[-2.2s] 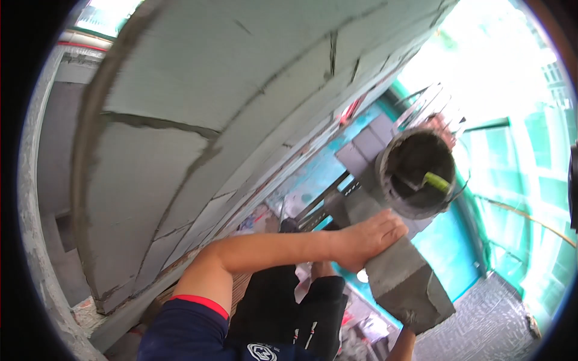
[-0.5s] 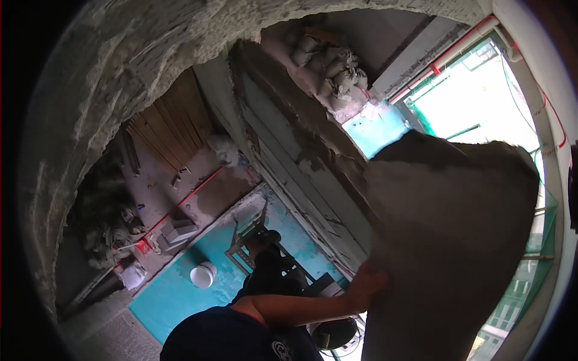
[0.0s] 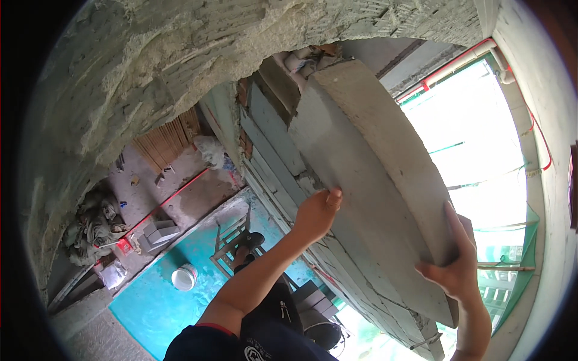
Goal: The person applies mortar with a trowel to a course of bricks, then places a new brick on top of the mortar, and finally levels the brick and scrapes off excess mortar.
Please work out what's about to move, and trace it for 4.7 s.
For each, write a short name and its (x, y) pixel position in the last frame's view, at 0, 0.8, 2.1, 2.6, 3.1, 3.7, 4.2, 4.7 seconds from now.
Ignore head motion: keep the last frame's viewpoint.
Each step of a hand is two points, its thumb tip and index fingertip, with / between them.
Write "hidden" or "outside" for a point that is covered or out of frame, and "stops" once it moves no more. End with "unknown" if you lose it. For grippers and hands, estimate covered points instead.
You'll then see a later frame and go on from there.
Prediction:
large grey concrete block: (379, 180) (367, 164) (356, 144) (381, 136) (364, 134) (360, 129) (382, 118) (349, 117)
left hand: (337, 191)/(332, 207) (326, 167)/(323, 191) unknown
right hand: (426, 269)/(449, 206) (419, 240)/(434, 175) (402, 188)/(433, 134) (460, 285)/(491, 253) (432, 275)/(468, 281) (433, 276)/(466, 277) (462, 275)/(480, 254) (463, 256)/(470, 224)

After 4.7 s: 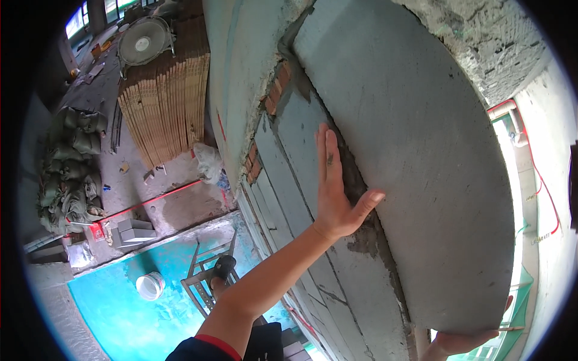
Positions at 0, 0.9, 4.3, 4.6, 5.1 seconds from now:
large grey concrete block: (420, 162) (419, 170) (472, 272) (446, 234) (440, 198)
right hand: (500, 332)/(506, 299) (491, 321)/(501, 289) (494, 307)/(481, 304) (464, 233)/(454, 221) (455, 258)/(446, 245)

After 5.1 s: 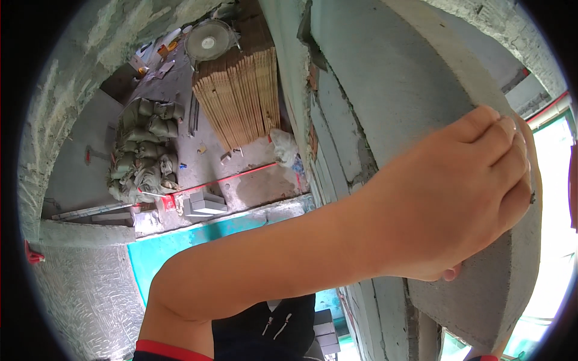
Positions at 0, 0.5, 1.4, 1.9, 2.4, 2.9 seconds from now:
large grey concrete block: (443, 135) (435, 141) (467, 229) (469, 215) (467, 203) (463, 195)
cleaver-shaped brick trowel: hidden hidden (456, 353) (427, 343) (422, 298) (428, 322)
left hand: (463, 247)/(508, 184) (480, 251)/(519, 177) (544, 194)/(517, 156) (530, 188)/(512, 138) (526, 177)/(511, 132) (526, 175)/(515, 142)
right hand: (477, 223)/(472, 209) (485, 225)/(480, 209) outside (368, 352)/(343, 353) (344, 338)/(318, 341) (356, 351)/(335, 354)

